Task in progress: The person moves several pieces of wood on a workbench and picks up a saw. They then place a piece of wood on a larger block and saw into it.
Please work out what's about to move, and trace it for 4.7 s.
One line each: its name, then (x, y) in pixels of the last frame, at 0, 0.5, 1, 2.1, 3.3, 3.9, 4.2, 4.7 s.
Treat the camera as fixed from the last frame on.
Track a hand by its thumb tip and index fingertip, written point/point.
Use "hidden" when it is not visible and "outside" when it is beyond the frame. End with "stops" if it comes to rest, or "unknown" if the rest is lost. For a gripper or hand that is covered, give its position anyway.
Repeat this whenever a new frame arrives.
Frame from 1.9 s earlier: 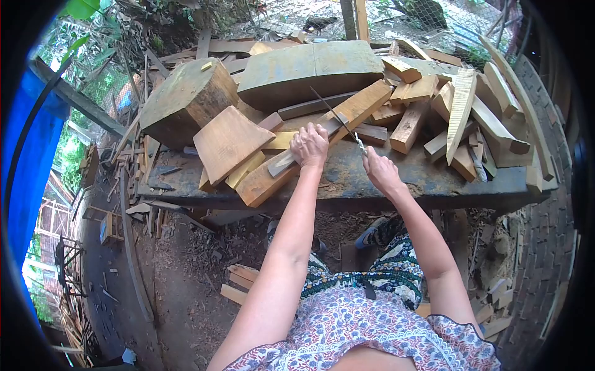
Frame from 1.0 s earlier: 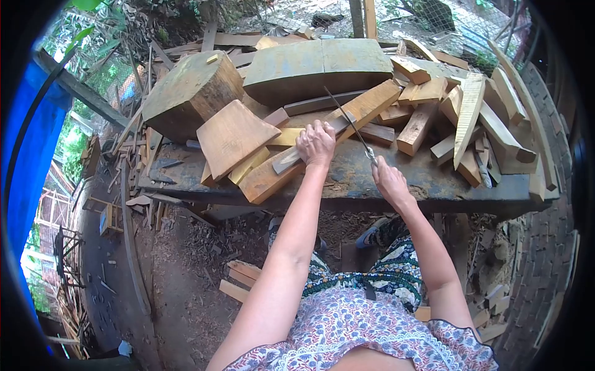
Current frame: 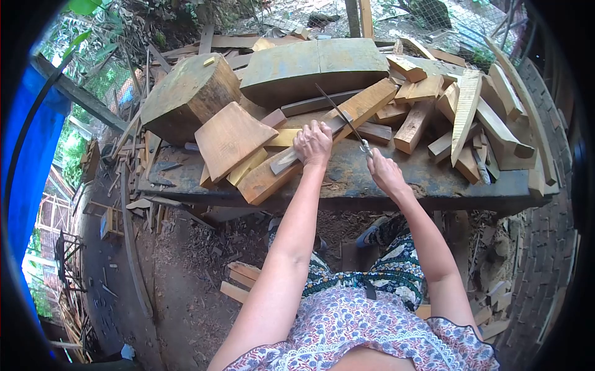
right hand: (369, 158)/(375, 159) (371, 171)/(376, 171) (370, 164)/(376, 165) (368, 153)/(373, 153) (365, 160)/(367, 162) stops

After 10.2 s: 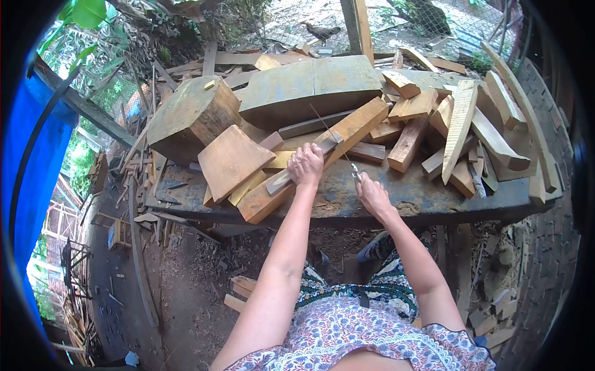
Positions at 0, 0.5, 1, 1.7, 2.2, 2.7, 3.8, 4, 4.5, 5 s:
right hand: (358, 182)/(363, 182) (358, 178)/(364, 179) (357, 187)/(363, 188) (356, 186)/(361, 188) (356, 187)/(362, 187) (356, 187)/(361, 187) (356, 188)/(361, 186) (356, 189)/(361, 187) stops

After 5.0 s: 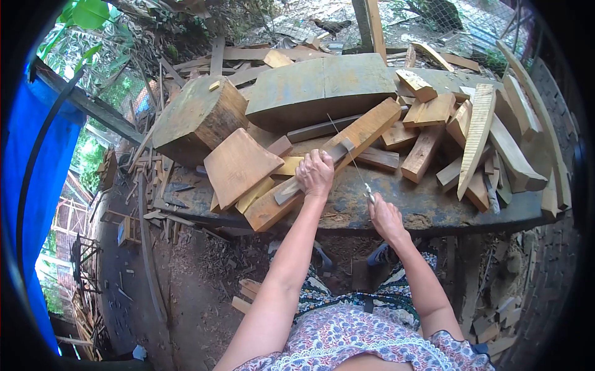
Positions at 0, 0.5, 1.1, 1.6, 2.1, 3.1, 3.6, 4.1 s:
hand saw with a narrow blade: (355, 165) (357, 168) (350, 154) (347, 151) (349, 154) (349, 154) (355, 172) (355, 165)
right hand: (371, 202)/(376, 202) (373, 203)/(377, 204) (365, 187)/(370, 188) (364, 187)/(369, 188) (365, 188)/(370, 188) (361, 185)/(365, 188) (364, 208)/(369, 211) (365, 200)/(369, 202)

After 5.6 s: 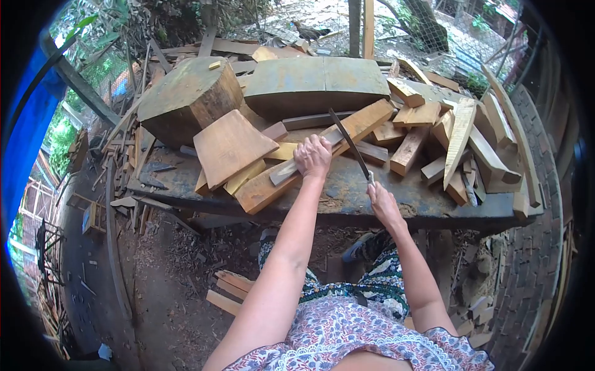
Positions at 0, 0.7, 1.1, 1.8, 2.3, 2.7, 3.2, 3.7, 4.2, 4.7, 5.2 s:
hand saw with a narrow blade: (358, 157) (352, 145) stops
right hand: (369, 185)/(372, 190) (362, 171)/(366, 176) (361, 172)/(365, 176) (361, 176)/(364, 184) (358, 174)/(361, 179) (355, 175)/(357, 180) (355, 175)/(357, 182) (358, 175)/(359, 180) (358, 179)/(360, 186) (357, 176)/(361, 179) (358, 176)/(363, 180)

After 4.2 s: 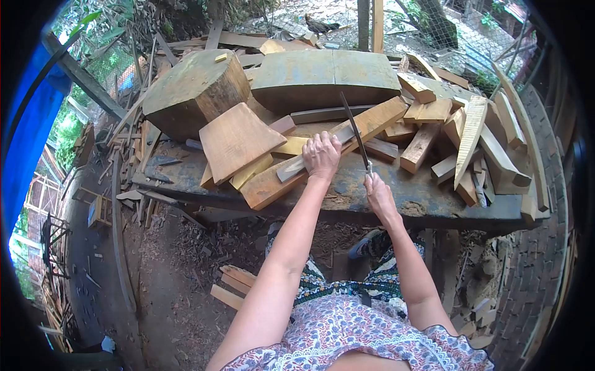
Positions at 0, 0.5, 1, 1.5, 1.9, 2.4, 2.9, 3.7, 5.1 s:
hand saw with a narrow blade: (360, 143) (360, 144) (360, 145) (361, 144) (363, 154) (360, 148) (360, 145) stops

